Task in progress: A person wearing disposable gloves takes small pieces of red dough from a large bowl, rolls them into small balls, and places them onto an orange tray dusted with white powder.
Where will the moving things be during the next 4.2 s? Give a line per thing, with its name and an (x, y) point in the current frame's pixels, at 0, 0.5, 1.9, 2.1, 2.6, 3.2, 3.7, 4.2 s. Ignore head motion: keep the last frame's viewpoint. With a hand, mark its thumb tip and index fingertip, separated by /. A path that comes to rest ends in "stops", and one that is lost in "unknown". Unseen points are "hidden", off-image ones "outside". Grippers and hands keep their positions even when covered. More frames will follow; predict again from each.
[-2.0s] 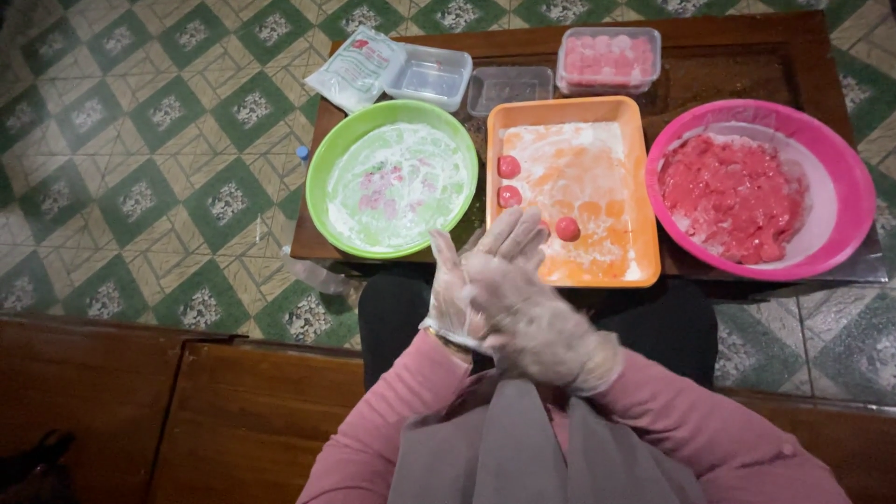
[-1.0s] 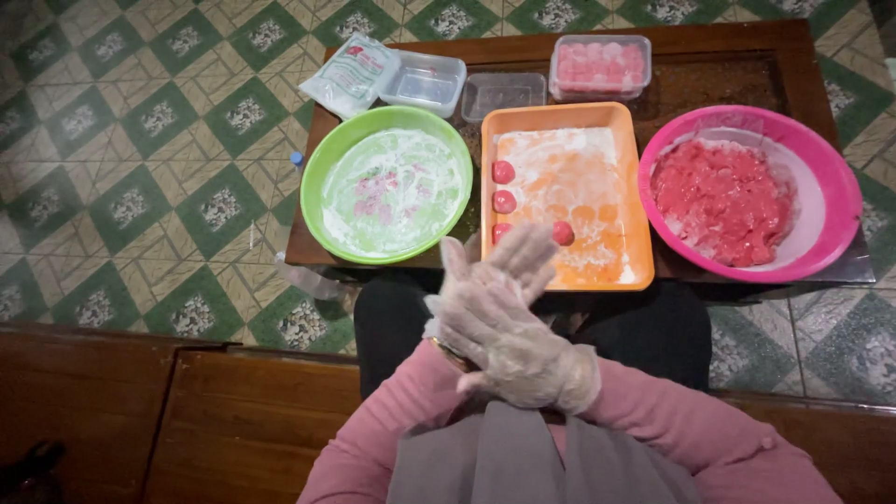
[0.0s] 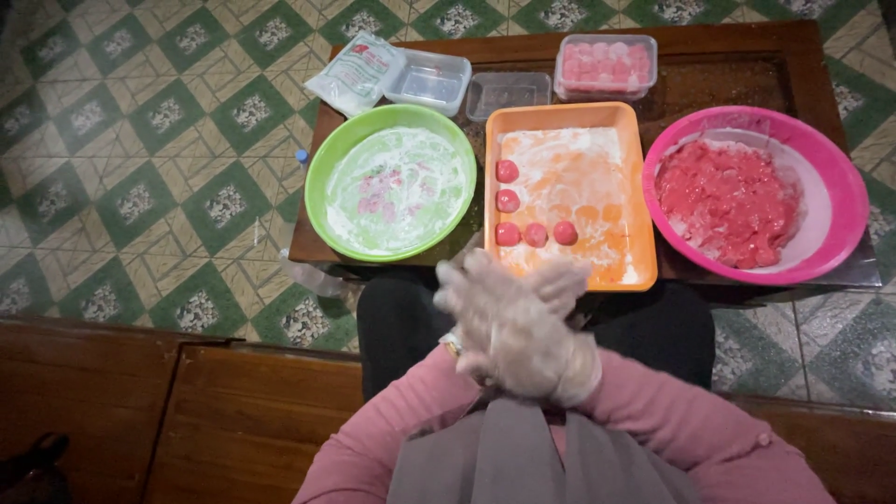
small red dough ball: hidden hidden (516, 315) (522, 312) (538, 305) (555, 298) (603, 336) (607, 353)
left hand: (450, 290)/(484, 225) (465, 280)/(488, 244) (489, 251)/(552, 258) (466, 297)/(493, 254) (474, 300)/(489, 267) (481, 270)/(548, 257) (463, 223)/(461, 202) (449, 215)/(435, 189)
right hand: (467, 357)/(457, 286) (477, 358)/(473, 278) (463, 405)/(440, 316) (456, 396)/(436, 324) (501, 322)/(496, 270) (545, 282)/(539, 260) (603, 328)/(596, 311) (591, 352)/(577, 342)

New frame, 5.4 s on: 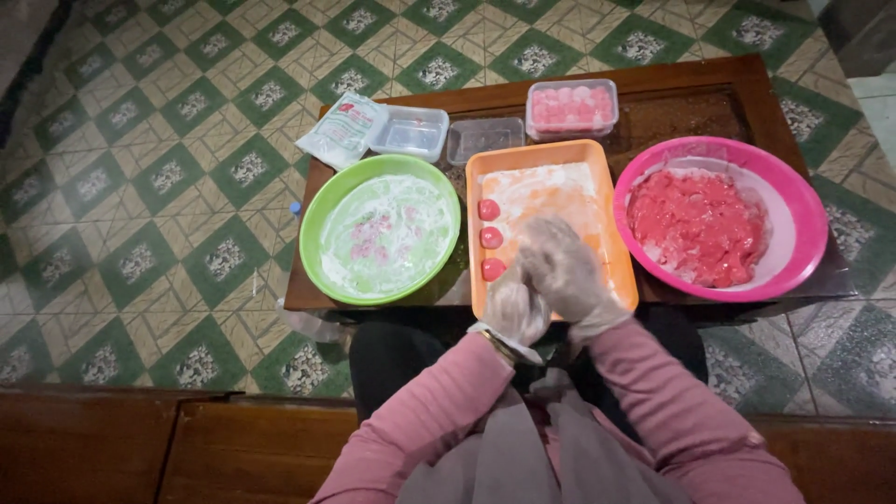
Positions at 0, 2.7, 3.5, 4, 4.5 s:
left hand: (515, 243)/(525, 235) (470, 246)/(524, 242) (492, 279)/(500, 277) (488, 283)/(497, 282) (486, 284)/(495, 283)
right hand: (527, 253)/(526, 230) (491, 316)/(481, 279) (566, 263)/(560, 257) (569, 262)/(571, 265) (561, 268)/(558, 266)

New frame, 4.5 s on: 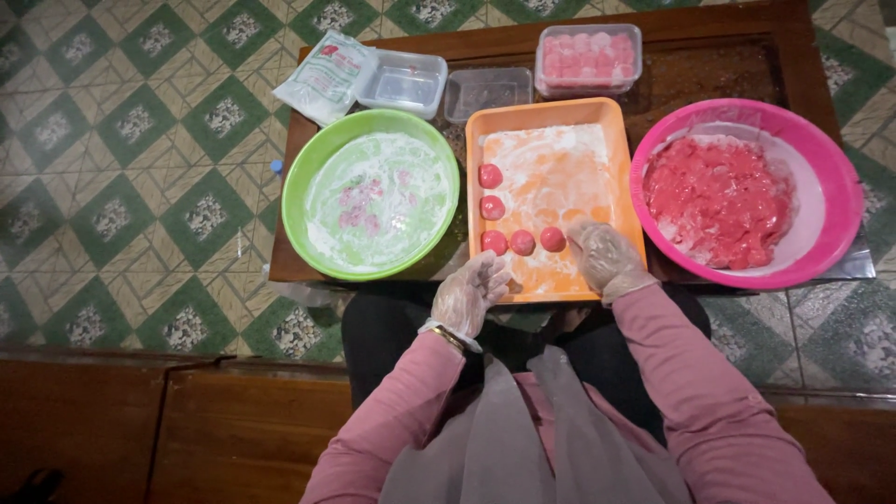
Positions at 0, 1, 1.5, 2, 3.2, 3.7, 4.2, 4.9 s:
stretchy piece of red dough: hidden hidden hidden (710, 134) (715, 113) outside (546, 219) (554, 271)
left hand: (488, 258)/(498, 257) (459, 260)/(468, 258) (458, 254)/(463, 252) (460, 250)/(465, 250) (447, 256)/(452, 252) (461, 255)/(461, 254) (491, 226)/(520, 203) (549, 286)/(554, 282)
right hand: (568, 240)/(565, 238) (661, 148)/(698, 141) (688, 138)/(701, 156) (700, 149)/(696, 126) (709, 114)/(711, 87) outside (566, 233)/(565, 156) (520, 304)/(515, 268)

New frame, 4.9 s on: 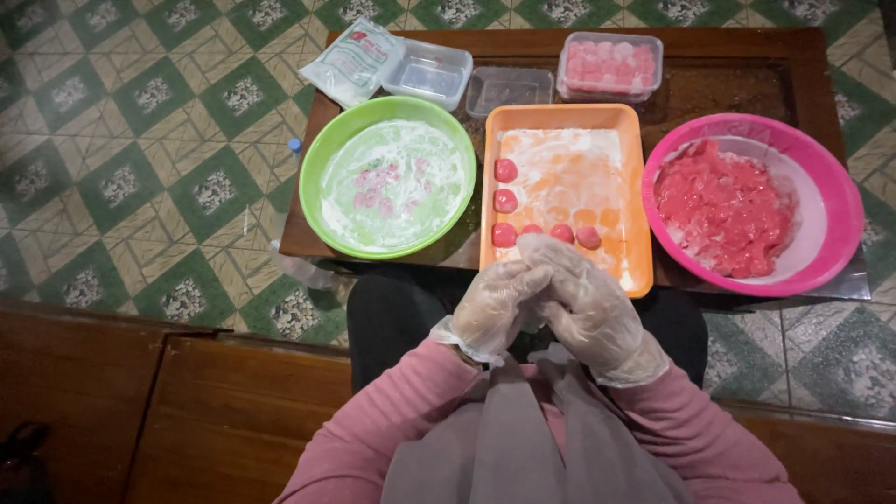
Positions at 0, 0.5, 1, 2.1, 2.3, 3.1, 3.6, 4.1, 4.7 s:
stretchy piece of red dough: (563, 263) (564, 293) (563, 250) (565, 319) (577, 317) (553, 274) (558, 323) (593, 325) hidden
left hand: (556, 280)/(561, 276) (544, 283)/(547, 281) (545, 252)/(556, 242) (554, 315)/(561, 307) (531, 306)/(549, 302) (566, 278)/(560, 250) (579, 334)/(574, 332) (552, 321)/(563, 325) (575, 287)/(579, 290)
right hand: (528, 293)/(526, 257) (592, 301)/(602, 285) (573, 255)/(587, 246) (584, 329)/(583, 306) (615, 326)/(613, 298) (577, 291)/(581, 241) (560, 329)/(547, 307) (632, 330)/(625, 308) (571, 298)/(562, 268)

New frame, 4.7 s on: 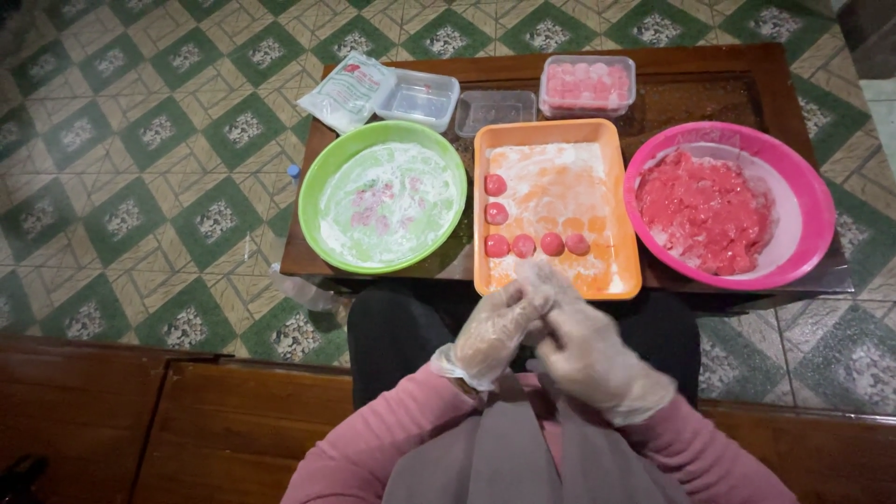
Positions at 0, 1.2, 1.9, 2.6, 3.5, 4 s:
stretchy piece of red dough: hidden (577, 292) (538, 292) (569, 317) (524, 284) (552, 327)
left hand: (554, 290)/(559, 293) (508, 285)/(531, 284) (573, 299)/(570, 300) (521, 309)/(541, 308) (540, 273)/(546, 273) (549, 324)/(548, 328)
right hand: (549, 299)/(538, 271) (617, 298)/(619, 274) (538, 322)/(530, 270) (585, 326)/(588, 310) (573, 301)/(575, 260) (553, 338)/(544, 313)

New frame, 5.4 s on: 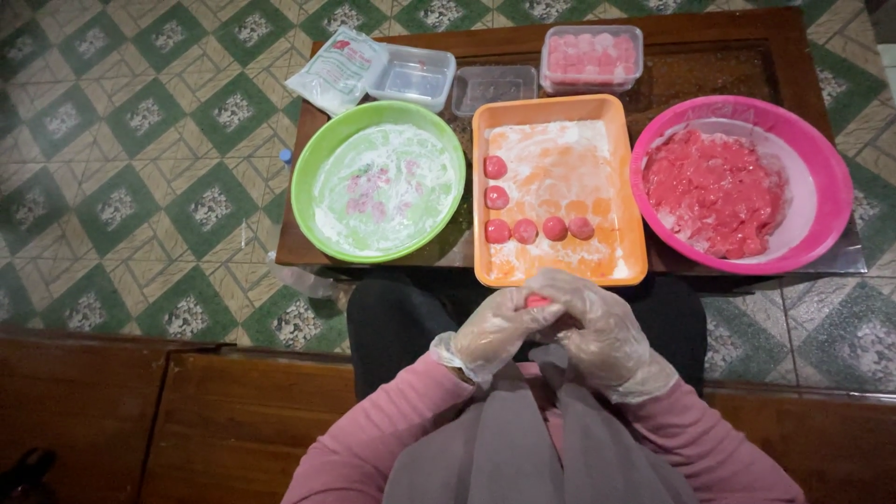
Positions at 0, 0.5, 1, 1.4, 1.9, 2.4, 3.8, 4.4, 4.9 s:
stretchy piece of red dough: (538, 301) (565, 323) (577, 275) (533, 266) (563, 324) (564, 320) (538, 318) (573, 312) (534, 274)
left hand: (573, 295)/(574, 294) (550, 327)/(554, 332) (532, 278)/(555, 284) (553, 282)/(563, 286) (569, 309)/(571, 320) (532, 317)/(551, 316) (558, 333)/(558, 328) (542, 313)/(557, 305) (565, 284)/(570, 281)
right hand: (537, 322)/(526, 286) (578, 333)/(579, 312) (619, 293)/(622, 256) (558, 313)/(550, 275) (545, 329)/(528, 310) (601, 326)/(601, 307) (554, 335)/(540, 315) (607, 314)/(614, 299) (565, 310)/(558, 262)

